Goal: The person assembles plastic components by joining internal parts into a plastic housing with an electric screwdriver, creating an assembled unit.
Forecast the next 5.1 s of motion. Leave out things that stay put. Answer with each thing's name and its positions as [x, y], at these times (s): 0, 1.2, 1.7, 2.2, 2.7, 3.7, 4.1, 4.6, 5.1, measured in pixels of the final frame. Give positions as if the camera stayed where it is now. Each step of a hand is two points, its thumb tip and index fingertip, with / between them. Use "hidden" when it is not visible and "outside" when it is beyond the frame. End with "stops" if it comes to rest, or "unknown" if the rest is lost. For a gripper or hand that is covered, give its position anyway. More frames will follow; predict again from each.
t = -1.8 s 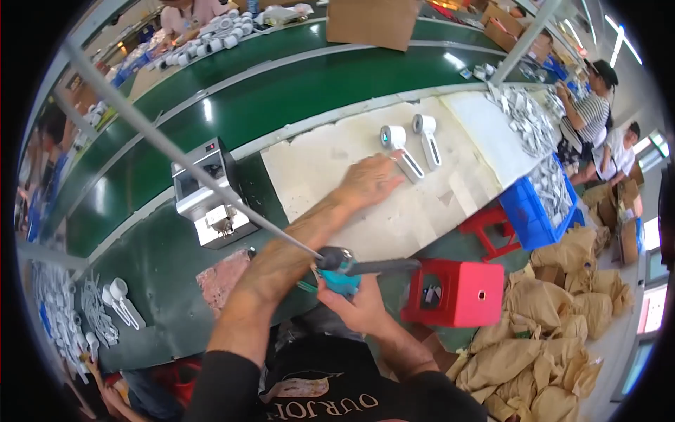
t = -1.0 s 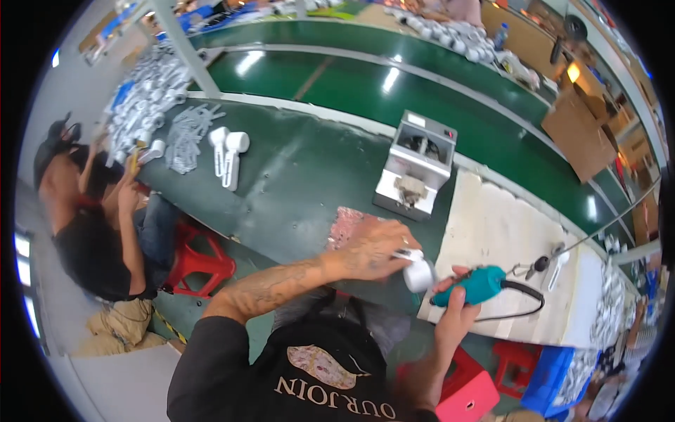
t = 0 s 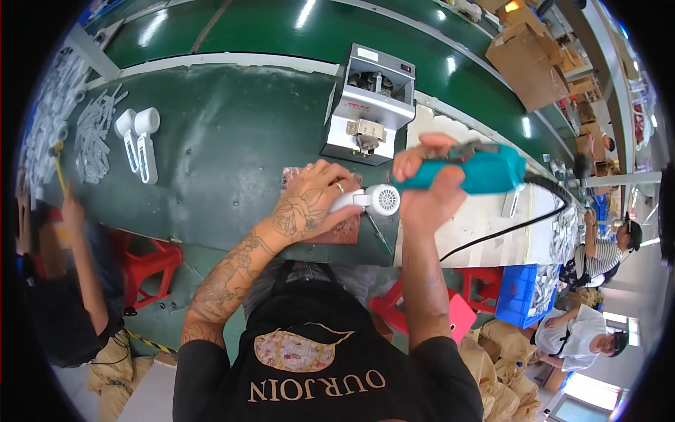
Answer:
teal electric screwdriver: [469, 171] [424, 156] [424, 152] [422, 120] [437, 179] [485, 257] [442, 218] [437, 235] [468, 268]
white plastic handheld fan: [361, 199] [348, 198] [361, 198] [359, 198] [356, 195] [309, 191] [144, 163] stops
white plastic handheld fan: [513, 202] [513, 202] [513, 202] [513, 202] [513, 202] [513, 202] [513, 202] [513, 202] [510, 187]
left hand: [354, 208]/[359, 187] [351, 208]/[349, 181] [359, 208]/[355, 181] [349, 203]/[358, 183] [345, 200]/[354, 181] [296, 206]/[295, 187] [215, 166]/[200, 144] [450, 186]/[449, 177] [513, 200]/[501, 182]
right hand: [460, 176]/[422, 137] [395, 156]/[385, 155] [402, 147]/[389, 144] [393, 117]/[387, 114] [410, 178]/[394, 161] [486, 266]/[459, 230] [427, 212]/[419, 196] [417, 248]/[418, 228] [459, 277]/[476, 251]

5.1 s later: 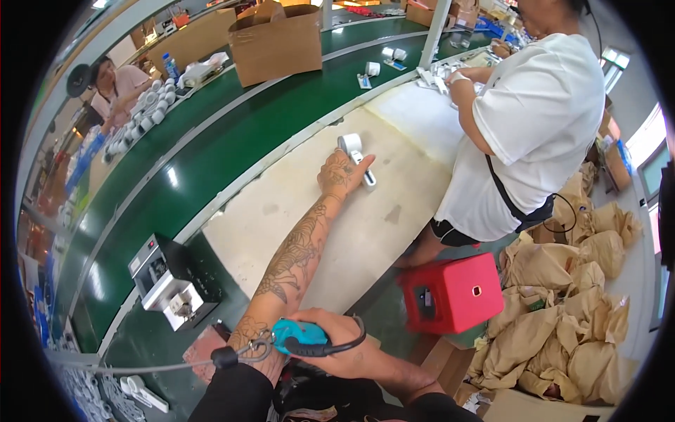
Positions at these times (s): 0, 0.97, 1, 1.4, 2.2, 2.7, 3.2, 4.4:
teal electric screwdriver: [298, 338] [206, 317] [195, 313] [161, 291] [191, 296] [195, 289] [178, 267] [157, 288]
white plastic handheld fan: [356, 158] [216, 343] [216, 344] [210, 345] [207, 347] [223, 334] [223, 334] [211, 337]
left hand: [371, 163]/[349, 161] [224, 343]/[217, 331] [224, 343]/[217, 331] [227, 347]/[214, 327] [223, 346]/[212, 330] [239, 335]/[222, 320] [231, 331]/[220, 319] [212, 341]/[211, 326]
right hand: [296, 352]/[293, 315] [199, 338]/[195, 304] [189, 334]/[186, 302] [152, 308]/[160, 291] [183, 316]/[191, 305] [185, 299]/[198, 292] [167, 274]/[173, 267] [148, 303]/[155, 290]

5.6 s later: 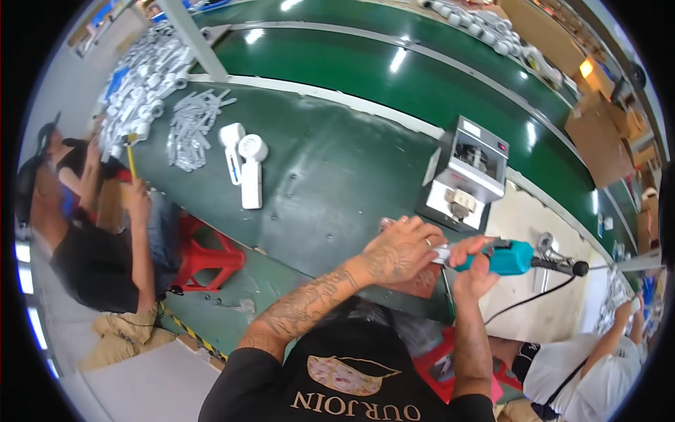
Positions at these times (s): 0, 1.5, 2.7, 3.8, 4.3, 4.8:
teal electric screwdriver: [499, 258] [495, 318] [510, 267] [507, 266] [512, 253] [507, 191]
white plastic handheld fan: [440, 254] [268, 161] stops
white plastic handheld fan: [544, 258] [558, 266] [439, 267] [440, 265] [444, 263] [444, 259]
left hand: [432, 256]/[439, 240] [541, 268]/[533, 246] [428, 268]/[433, 250] [429, 269]/[428, 255] [433, 264]/[434, 250] [433, 265]/[438, 242]
right hand: [478, 258]/[473, 246] [478, 319]/[483, 303] [500, 279]/[481, 239] [491, 273]/[474, 232] [505, 262]/[483, 221] [490, 183]/[479, 178]

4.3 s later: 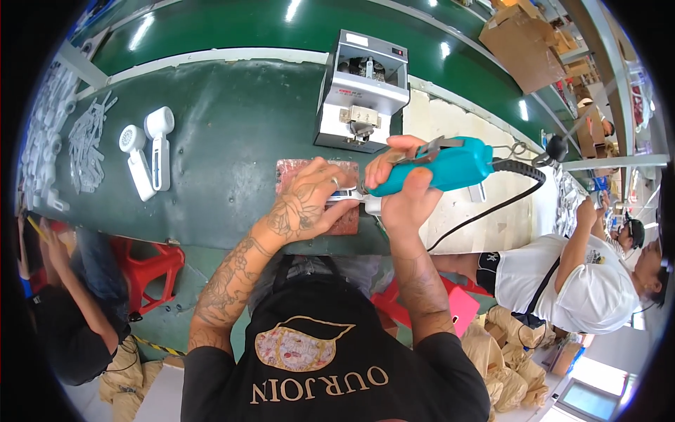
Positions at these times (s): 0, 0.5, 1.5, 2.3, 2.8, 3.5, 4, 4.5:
teal electric screwdriver: [439, 168] [417, 100] [414, 150] [424, 97] [442, 141] [429, 183] [441, 184] [469, 238]
white plastic handheld fan: [350, 196] [354, 190] [353, 191] [353, 190] [357, 189] [357, 192] [358, 203] [159, 148]
left hand: [354, 201]/[352, 185] [355, 202]/[355, 175] [354, 202]/[353, 173] [342, 204]/[354, 172] [345, 195]/[354, 173] [352, 199]/[357, 176] [346, 213]/[350, 192] [169, 163]/[158, 148]
right hand: [430, 179]/[394, 139] [392, 94]/[381, 93] [386, 149]/[380, 148] [398, 90]/[387, 87] [414, 136]/[394, 127] [405, 189]/[397, 176] [439, 193]/[413, 174] [469, 244]/[443, 216]

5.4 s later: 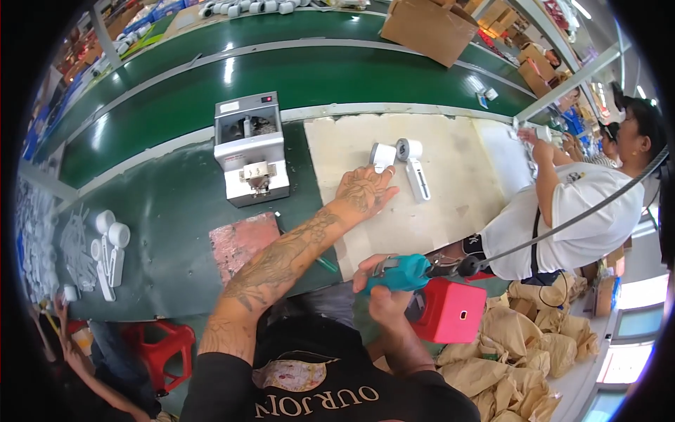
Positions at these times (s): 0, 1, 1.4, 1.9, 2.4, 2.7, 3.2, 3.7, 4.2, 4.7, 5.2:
teal electric screwdriver: [399, 274] [276, 138] [284, 155] [285, 172] [299, 174] [276, 129] [277, 144] [297, 190] [310, 196] [364, 253] [342, 243]
white plastic handheld fan: [381, 165] [262, 239] [263, 234] [254, 235] [274, 236] [260, 232] [267, 233] [266, 230] [272, 235] [168, 245] [123, 252]
left hand: [389, 193]/[388, 170] [277, 247]/[272, 223] [276, 243]/[270, 217] [269, 243]/[263, 220] [282, 242]/[272, 221] [262, 239]/[263, 217] [267, 240]/[268, 218] [266, 238]/[268, 216] [275, 240]/[269, 222] [172, 264]/[161, 254] [291, 193]/[285, 178]
right hand: [371, 292]/[365, 261] [248, 152]/[255, 140] [257, 164]/[259, 161] [260, 182]/[263, 182] [274, 180]/[279, 180] [249, 137]/[251, 135] [253, 152]/[256, 154] [272, 205]/[272, 193] [288, 207]/[291, 205] [358, 268]/[333, 240] [318, 265]/[319, 244]

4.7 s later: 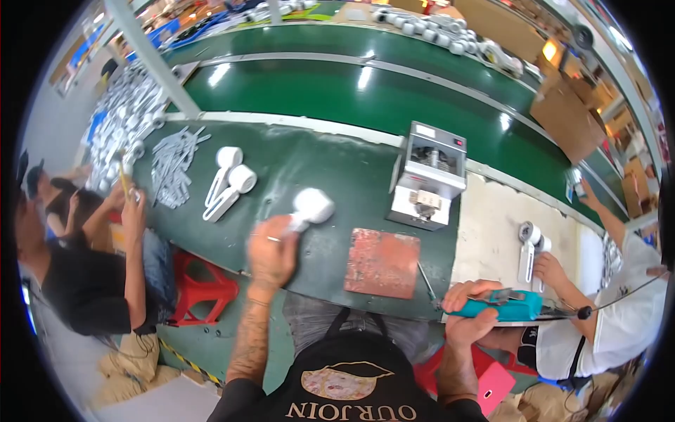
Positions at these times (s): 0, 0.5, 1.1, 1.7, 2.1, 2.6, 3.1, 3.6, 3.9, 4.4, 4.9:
teal electric screwdriver: [500, 306] [470, 291] [490, 311] [509, 235] [469, 187] [478, 218] [465, 225] [484, 202] [471, 188] [474, 236] [464, 239]
white plastic handheld fan: [301, 216] [239, 195] stops
white plastic handheld fan: [526, 250] [526, 250] [520, 240] [425, 259] [416, 257] [416, 256] [412, 257] [415, 254] [416, 255] [413, 253] [410, 253]
left hand: [293, 235]/[289, 220] [450, 232]/[449, 217] [515, 251]/[507, 240] [412, 258]/[420, 243] [410, 267]/[415, 243] [411, 265]/[416, 240] [410, 266]/[413, 242] [410, 263]/[414, 239] [405, 257]/[415, 242] stops
right hand: [497, 316]/[475, 287] [448, 301]/[452, 284] [471, 314]/[478, 301] [490, 230]/[476, 214] [449, 183]/[442, 177] [459, 215]/[447, 206] [445, 224]/[438, 225] [462, 194]/[449, 187] [451, 182]/[443, 183] [456, 237]/[443, 224] [439, 241]/[434, 238]

